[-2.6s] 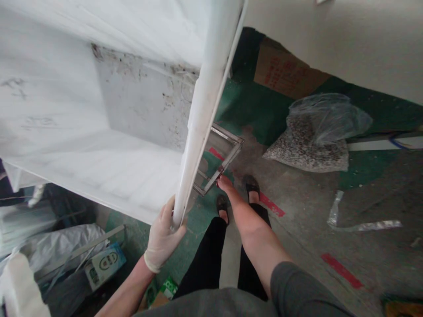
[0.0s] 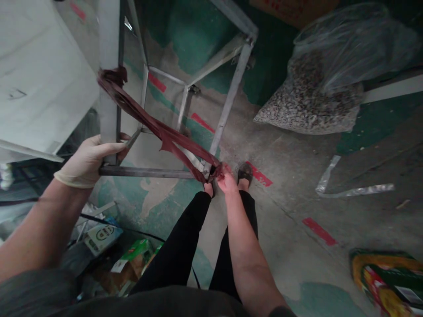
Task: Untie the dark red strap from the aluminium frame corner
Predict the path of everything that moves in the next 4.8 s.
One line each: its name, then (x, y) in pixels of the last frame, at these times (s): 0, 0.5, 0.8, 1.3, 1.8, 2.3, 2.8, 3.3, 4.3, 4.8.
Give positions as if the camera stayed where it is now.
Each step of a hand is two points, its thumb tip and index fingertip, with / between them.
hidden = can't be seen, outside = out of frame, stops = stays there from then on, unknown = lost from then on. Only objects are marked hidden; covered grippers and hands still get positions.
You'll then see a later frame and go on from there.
aluminium frame with casters: (178, 92) (144, 75) (127, 78) (106, 76) (102, 84) (99, 86) (98, 84) (101, 82) (107, 81) (97, 80)
dark red strap: (162, 132) (147, 119) (129, 124) (125, 125) (118, 128) (121, 129) (118, 130) (118, 129) (121, 123) (115, 128)
left hand: (128, 144)/(127, 141) (102, 131)/(106, 126) (94, 136)/(87, 133) (19, 137)/(40, 135) (123, 152)/(126, 152) (144, 154)/(152, 156) (147, 155)/(155, 158) (147, 156)/(154, 161) (174, 149)/(177, 145) (175, 152)/(173, 150)
right hand: (220, 166)/(222, 166) (223, 173)/(230, 176) (199, 166)/(209, 166) (192, 153)/(212, 153) (185, 133)/(194, 128) (172, 142)/(177, 137) (176, 128)/(182, 128) (175, 139)/(181, 141) (182, 135)/(181, 130) (161, 152)/(159, 156)

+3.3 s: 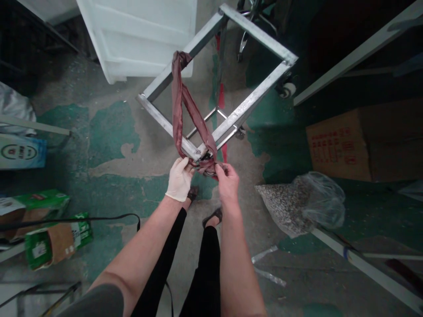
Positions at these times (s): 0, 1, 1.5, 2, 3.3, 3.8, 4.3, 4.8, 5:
left hand: (190, 159)/(186, 162) (212, 172)/(211, 166) (211, 174)/(208, 169) (208, 178)/(207, 174) (209, 173)/(208, 168) stops
right hand: (217, 164)/(217, 167) (225, 168)/(223, 160) (205, 168)/(202, 169) (212, 193)/(203, 176) (224, 179)/(224, 179) (214, 171)/(215, 167) (216, 162)/(218, 166) (211, 157)/(214, 161) (212, 163)/(215, 168)

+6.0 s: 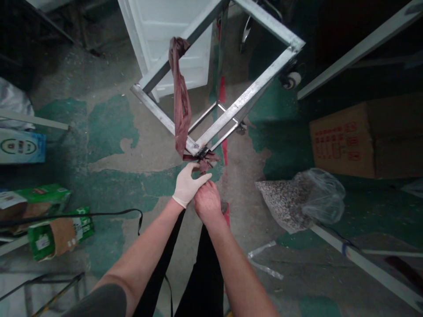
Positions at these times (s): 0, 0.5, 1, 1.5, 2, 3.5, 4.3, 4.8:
dark red strap: (182, 113) (176, 113) (176, 114) (184, 111) (183, 114) (178, 109) (179, 113) (192, 109)
left hand: (208, 173)/(202, 169) (194, 164)/(195, 163) (194, 195)/(202, 195) (189, 175)/(193, 174) (207, 172)/(207, 167) (202, 162)/(207, 160) (209, 156)/(209, 156) (206, 160)/(204, 156)
right hand: (193, 193)/(189, 188) (215, 171)/(223, 157) (208, 169)/(207, 155) (211, 185)/(206, 184) (246, 179)/(245, 168) (199, 178)/(201, 179) (232, 165)/(228, 173) (203, 161)/(205, 168)

